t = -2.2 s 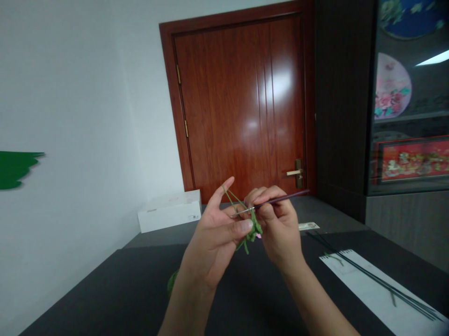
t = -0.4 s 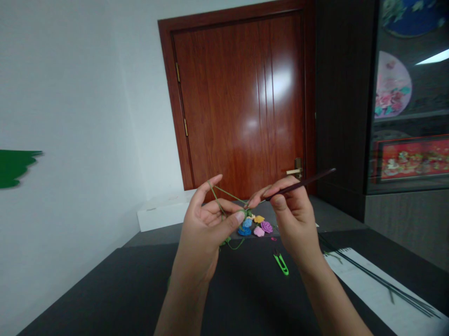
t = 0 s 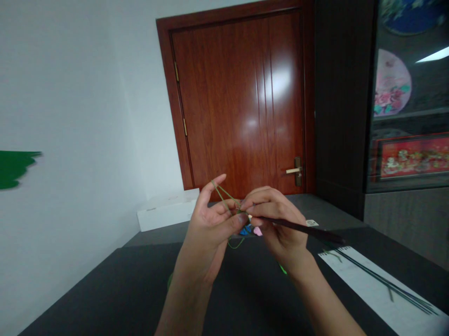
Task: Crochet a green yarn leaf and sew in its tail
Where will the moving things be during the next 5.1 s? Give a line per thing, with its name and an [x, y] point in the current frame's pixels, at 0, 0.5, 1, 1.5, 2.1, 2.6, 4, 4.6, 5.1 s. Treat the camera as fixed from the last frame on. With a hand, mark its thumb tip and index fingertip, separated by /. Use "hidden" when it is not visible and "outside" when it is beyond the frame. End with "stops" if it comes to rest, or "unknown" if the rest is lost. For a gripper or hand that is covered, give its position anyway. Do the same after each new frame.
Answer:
crochet hook with dark purple handle: [284, 223] [268, 247] [287, 190] [280, 198] [282, 192] [273, 197] [277, 199] [273, 194] [276, 232]
green yarn crocheted leaf: [243, 214] [246, 210] [247, 211] [243, 207] [250, 220] [247, 210] [245, 209] [249, 225] [246, 213]
left hand: [251, 213]/[224, 176] [248, 209]/[212, 176] [251, 208]/[216, 168] [248, 207]/[212, 168] [250, 219]/[240, 180] [250, 210]/[215, 170] [250, 209]/[210, 168] [251, 220]/[236, 178] [252, 212]/[218, 173]
right hand: [249, 221]/[244, 221] [245, 217]/[243, 222] [274, 189]/[270, 200] [257, 197]/[263, 202] [281, 189]/[275, 197] [257, 196]/[265, 202] [255, 199]/[264, 204] [275, 185]/[271, 200] [248, 210]/[249, 213]

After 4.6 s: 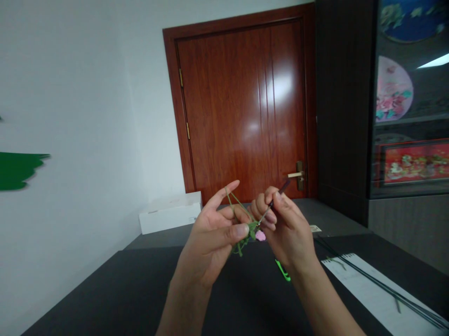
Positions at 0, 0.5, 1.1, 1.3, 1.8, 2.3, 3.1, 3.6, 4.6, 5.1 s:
crochet hook with dark purple handle: [274, 200] [277, 240] [271, 200] [280, 220] [272, 199] [272, 200] [279, 195] [280, 194] [283, 194] [284, 195]
green yarn crocheted leaf: [250, 231] [247, 219] [248, 228] [247, 217] [248, 232] [252, 218] [246, 223] [248, 222] [247, 220] [247, 217]
left hand: [252, 226]/[237, 182] [253, 219]/[219, 177] [251, 224]/[229, 177] [253, 218]/[216, 174] [250, 227]/[240, 183] [259, 221]/[226, 175] [253, 221]/[231, 183] stops
right hand: [276, 191]/[272, 207] [249, 216]/[250, 219] [265, 193]/[266, 211] [249, 211]/[257, 214] [272, 188]/[271, 205] [258, 201]/[260, 202] [277, 195]/[272, 200] [277, 195]/[272, 200] [277, 195]/[274, 200] [271, 198]/[273, 201]

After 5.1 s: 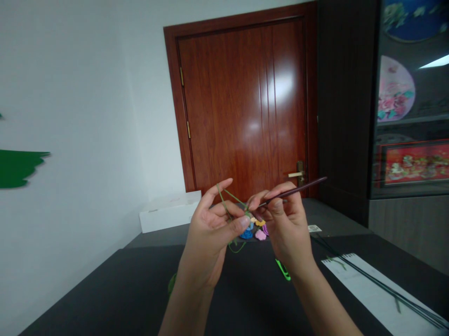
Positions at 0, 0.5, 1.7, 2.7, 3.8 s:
crochet hook with dark purple handle: [285, 194] [277, 224] [295, 210] [272, 198] [275, 200]
green yarn crocheted leaf: [248, 217] [245, 210] [243, 223] stops
left hand: [255, 218]/[231, 181] [251, 212]/[219, 176] [250, 217]/[225, 174] [252, 218]/[230, 178] [247, 215]/[228, 178]
right hand: [272, 197]/[274, 200] [248, 213]/[258, 217] [274, 209]/[274, 213] [265, 191]/[267, 208] [263, 193]/[272, 206]

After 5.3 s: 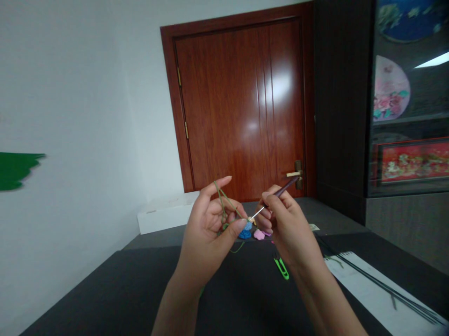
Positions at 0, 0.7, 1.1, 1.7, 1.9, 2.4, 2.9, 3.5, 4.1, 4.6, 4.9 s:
crochet hook with dark purple handle: [275, 196] [276, 194] [267, 199] [257, 212] [258, 211] [254, 207] [264, 205] [271, 202] [267, 200] [270, 196] [277, 193]
left hand: [248, 217]/[230, 179] [249, 214]/[231, 177] [253, 217]/[235, 180] [254, 216]/[232, 177] [252, 215]/[236, 182] [254, 220]/[226, 175] [254, 218]/[210, 167] [256, 221]/[217, 175] [259, 226]/[223, 175] [253, 220]/[222, 176] [251, 220]/[226, 182]
right hand: [260, 191]/[270, 205] [261, 190]/[271, 204] [255, 193]/[265, 207] [248, 202]/[256, 210] [249, 203]/[258, 211] [251, 199]/[254, 208] [245, 206]/[251, 208] [254, 204]/[257, 205] [255, 203]/[255, 206] [258, 200]/[257, 204] [262, 197]/[263, 200]

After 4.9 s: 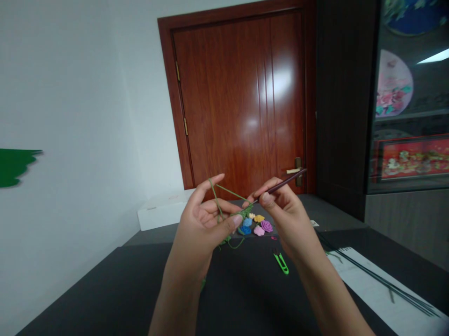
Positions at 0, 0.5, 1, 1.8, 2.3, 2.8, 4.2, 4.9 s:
crochet hook with dark purple handle: [274, 189] [282, 189] [286, 230] [284, 220] [259, 199] [288, 215] [278, 248] [263, 195]
green yarn crocheted leaf: [242, 216] [240, 217] [239, 217] [237, 205] [243, 218] [248, 221] [247, 215] [246, 224]
left hand: [247, 215]/[223, 177] [246, 213]/[225, 180] [249, 214]/[223, 178] [243, 206]/[182, 160] [246, 220]/[216, 170] [251, 223]/[239, 183] [250, 213]/[223, 176] [250, 222]/[225, 173]
right hand: [258, 193]/[260, 196] [263, 195]/[263, 198] [246, 216]/[246, 223] [250, 209]/[249, 209] [249, 196]/[252, 211] [259, 216]/[260, 217] [247, 216]/[247, 222] [259, 191]/[259, 209]

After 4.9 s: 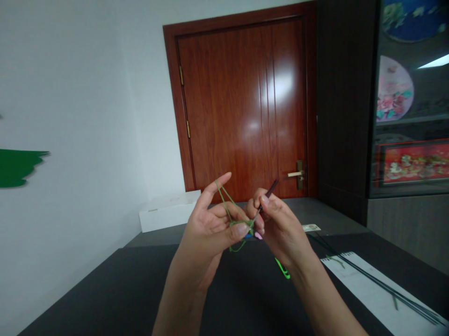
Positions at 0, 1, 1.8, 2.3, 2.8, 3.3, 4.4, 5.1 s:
crochet hook with dark purple handle: [265, 199] [278, 198] [263, 197] [263, 197] [290, 218] [291, 260] [287, 191] [291, 224]
green yarn crocheted leaf: [248, 228] [249, 231] [244, 215] [241, 214] [253, 225] [250, 227] [244, 219] [241, 220]
left hand: [252, 226]/[228, 176] [254, 232]/[235, 179] [254, 218]/[221, 175] [245, 212]/[214, 174] [257, 221]/[243, 186] [261, 220]/[238, 183] [251, 217]/[230, 185] [250, 217]/[228, 184]
right hand: [261, 194]/[261, 212] [278, 193]/[273, 203] [257, 194]/[254, 198] [258, 194]/[253, 199] [259, 211]/[261, 213] [251, 213]/[251, 216] [274, 196]/[271, 199] [254, 219]/[250, 219]

